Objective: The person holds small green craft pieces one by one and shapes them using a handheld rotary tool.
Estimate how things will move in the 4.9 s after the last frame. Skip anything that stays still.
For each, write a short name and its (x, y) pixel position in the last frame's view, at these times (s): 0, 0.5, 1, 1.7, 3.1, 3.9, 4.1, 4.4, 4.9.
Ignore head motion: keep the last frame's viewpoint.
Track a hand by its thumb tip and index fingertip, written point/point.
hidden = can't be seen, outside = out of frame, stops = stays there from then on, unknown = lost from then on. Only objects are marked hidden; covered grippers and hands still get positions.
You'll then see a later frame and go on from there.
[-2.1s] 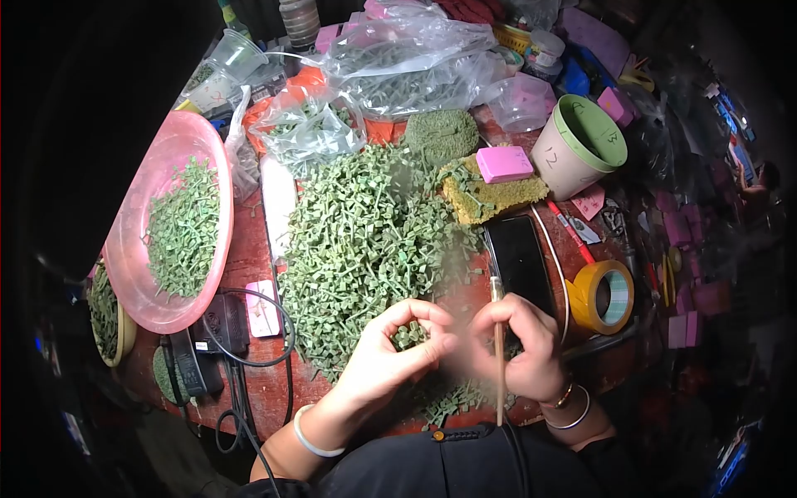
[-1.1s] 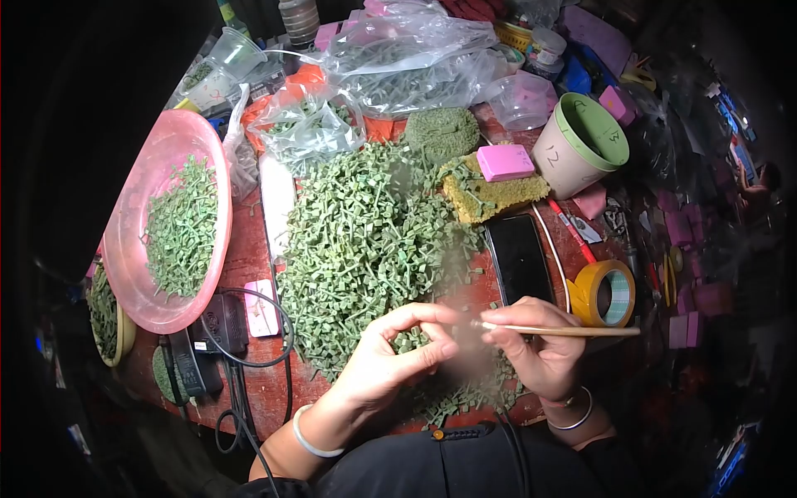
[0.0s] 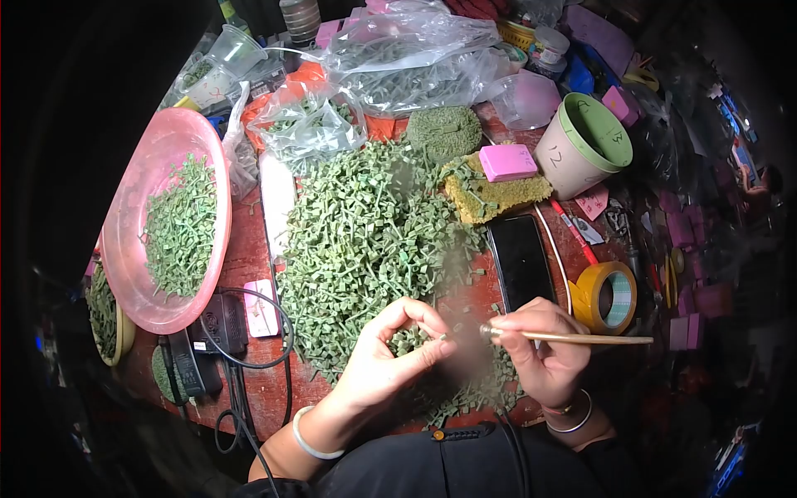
wooden-handled craft tool: (560, 337) (543, 369) (533, 376) (532, 376) (556, 332) (511, 357) (521, 352) (529, 354) (547, 361)
left hand: (448, 347)/(442, 331) (450, 348)/(447, 315) (446, 345)/(445, 314) (446, 351)/(447, 319) (454, 355)/(454, 320) (458, 351)/(453, 323) (445, 337)/(450, 327) stops
right hand: (496, 331)/(503, 318) (489, 341)/(489, 330) (478, 348)/(480, 330) (478, 348)/(474, 337) (493, 342)/(497, 324) (471, 346)/(479, 329) (475, 354)/(481, 331) (492, 339)/(493, 313) (479, 346)/(484, 330)

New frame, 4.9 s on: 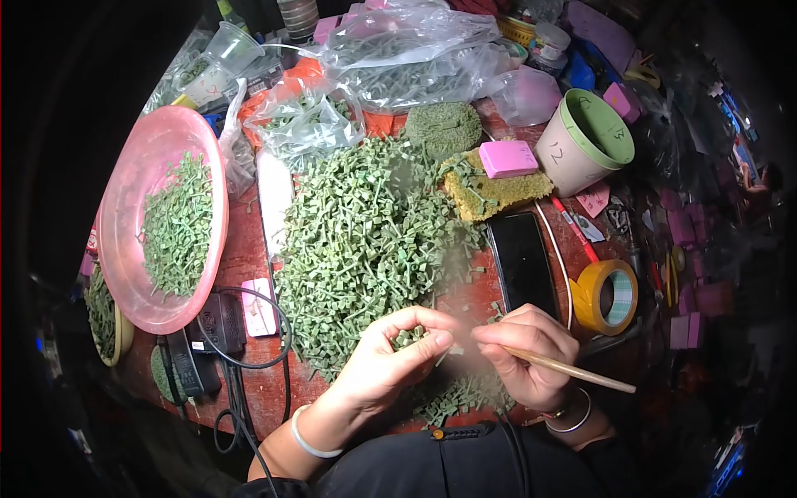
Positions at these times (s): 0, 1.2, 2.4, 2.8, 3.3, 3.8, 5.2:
wooden-handled craft tool: (548, 362) (562, 343) (510, 322) (539, 347) (550, 346) (546, 362) (546, 374)
left hand: (443, 339)/(451, 329) (434, 327)/(441, 325) (446, 345)/(438, 335) (442, 340)/(450, 313) (447, 342)/(453, 323) (446, 344)/(452, 323) (445, 339)/(459, 345)
right hand: (479, 346)/(484, 330) (497, 336)/(500, 318) (478, 343)/(483, 342) (533, 347)/(492, 309) (484, 341)/(487, 323) (482, 347)/(485, 332) (487, 348)/(484, 336)

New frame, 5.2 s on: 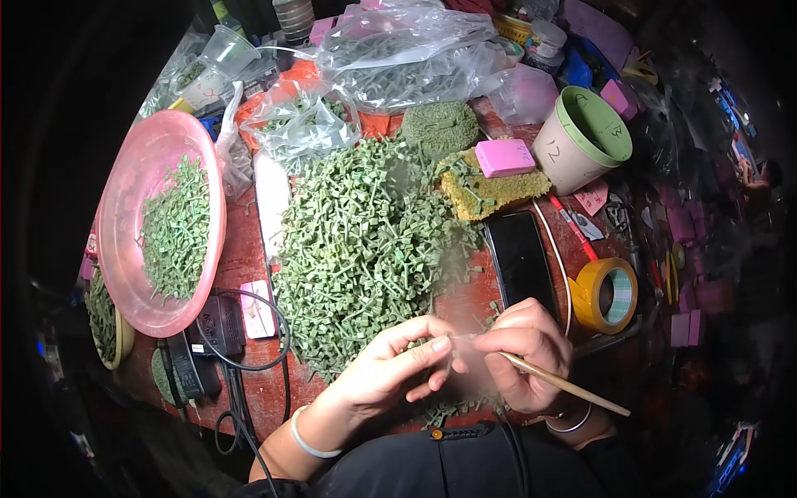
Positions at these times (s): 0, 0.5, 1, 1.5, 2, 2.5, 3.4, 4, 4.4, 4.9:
wooden-handled craft tool: (543, 375) (534, 380) (530, 391) (531, 397) (551, 379) (537, 381) (555, 355) (559, 354) (557, 338) (471, 353)
handful of small green craft pieces: (418, 345) (421, 351) (425, 366) (423, 370) (425, 367) (424, 368) (419, 350) (413, 344) (414, 348) (400, 350)
left hand: (442, 339)/(456, 346) (438, 337)/(456, 344) (435, 337)/(446, 353) (434, 342)/(444, 359) (433, 340)/(444, 356) (437, 341)/(445, 357) (446, 348)/(450, 358) (450, 356)/(454, 324) (450, 364)/(459, 335) (409, 329)/(411, 338)
right hand: (483, 349)/(480, 337) (478, 351)/(476, 337) (471, 361)/(467, 349) (471, 366)/(467, 361) (487, 359)/(491, 342) (473, 359)/(474, 344) (486, 352)/(489, 338) (487, 348)/(496, 328) (495, 348)/(502, 334) (468, 332)/(461, 320)

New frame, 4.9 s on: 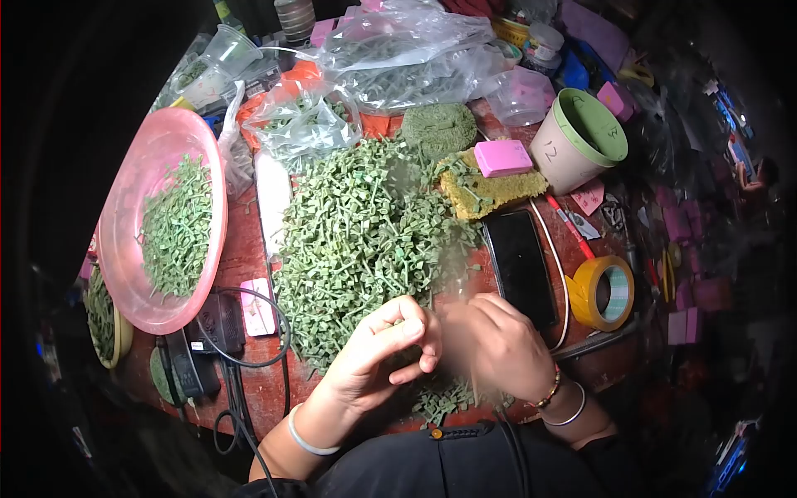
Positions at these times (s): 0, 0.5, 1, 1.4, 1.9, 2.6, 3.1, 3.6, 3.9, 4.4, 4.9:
wooden-handled craft tool: (471, 349) (473, 345) (541, 328) (548, 330) (553, 328) (531, 368) (545, 367) (546, 363) (547, 361) (510, 353) (550, 312)
left hand: (411, 323)/(413, 333) (415, 318)/(414, 324) (445, 339)/(441, 328) (445, 339)/(446, 324) (441, 338)/(446, 321) (432, 325)/(440, 318) (436, 328)/(443, 327) (448, 339)/(453, 336) (444, 334)/(448, 330) (442, 328)/(447, 323) (456, 362)/(456, 329)
right hand: (468, 328)/(461, 316) (473, 335)/(465, 325) (535, 345)/(496, 314) (489, 342)/(492, 321) (496, 332)/(498, 314) (476, 345)/(478, 334) (483, 351)/(484, 339) (482, 351)/(485, 339) (482, 349)/(484, 335) (466, 348)/(477, 323) (505, 317)/(497, 297)

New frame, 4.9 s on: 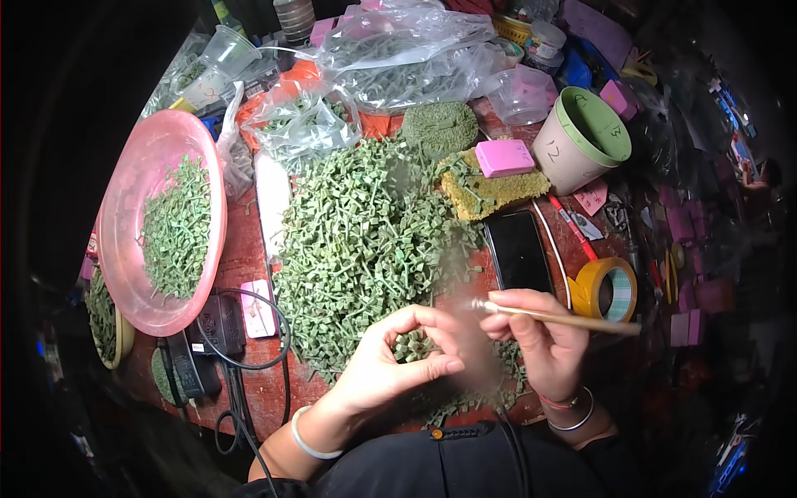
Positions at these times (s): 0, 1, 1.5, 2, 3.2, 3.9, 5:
wooden-handled craft tool: (550, 316) (487, 341) (461, 359) (461, 357) (507, 341) (538, 352) (531, 375)
handful of small green craft pieces: (415, 345) (401, 341) (398, 347) (398, 347) (414, 346) (406, 334) (404, 334)
left hand: (455, 365)/(455, 332) (416, 316)/(414, 328) (417, 314)/(416, 331) (418, 315)/(416, 331) (445, 341)/(441, 347) (440, 340)/(447, 307) (436, 331)/(445, 321)
right hand: (505, 321)/(498, 301) (472, 336)/(471, 318) (469, 355)/(455, 339) (466, 352)/(458, 339) (478, 341)/(485, 330) (491, 345)/(493, 326) (483, 351)/(481, 341)

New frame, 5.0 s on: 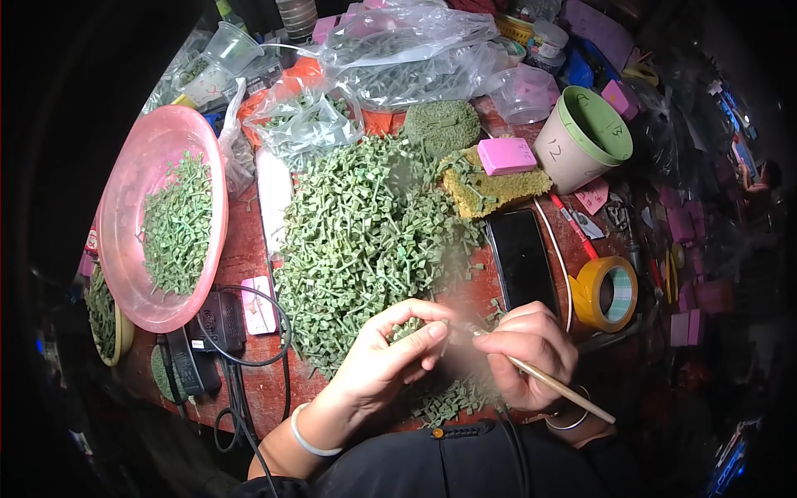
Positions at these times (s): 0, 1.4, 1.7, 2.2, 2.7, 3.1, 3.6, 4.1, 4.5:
wooden-handled craft tool: (533, 372) (541, 387) (551, 372) (508, 349) (557, 312) (560, 317) (554, 295) (563, 306) (547, 357)
handful of small green craft pieces: (406, 331) (408, 336) (408, 334) (410, 338) (412, 342) (414, 346) (416, 352) (416, 339) (414, 343)
left hand: (439, 328)/(447, 318) (434, 337)/(447, 338) (436, 332)/(448, 330) (444, 329)/(453, 327) (453, 354)/(451, 325) (448, 348)/(448, 327) (448, 353)/(456, 333) (456, 355)/(455, 318) (449, 348)/(449, 320)
right hand: (485, 348)/(483, 338) (482, 370)/(475, 364) (488, 353)/(488, 344) (472, 347)/(478, 322) (537, 307)/(504, 302) (533, 324)/(510, 319) (543, 292)/(509, 308) (544, 302)/(518, 305) (492, 354)/(494, 328)

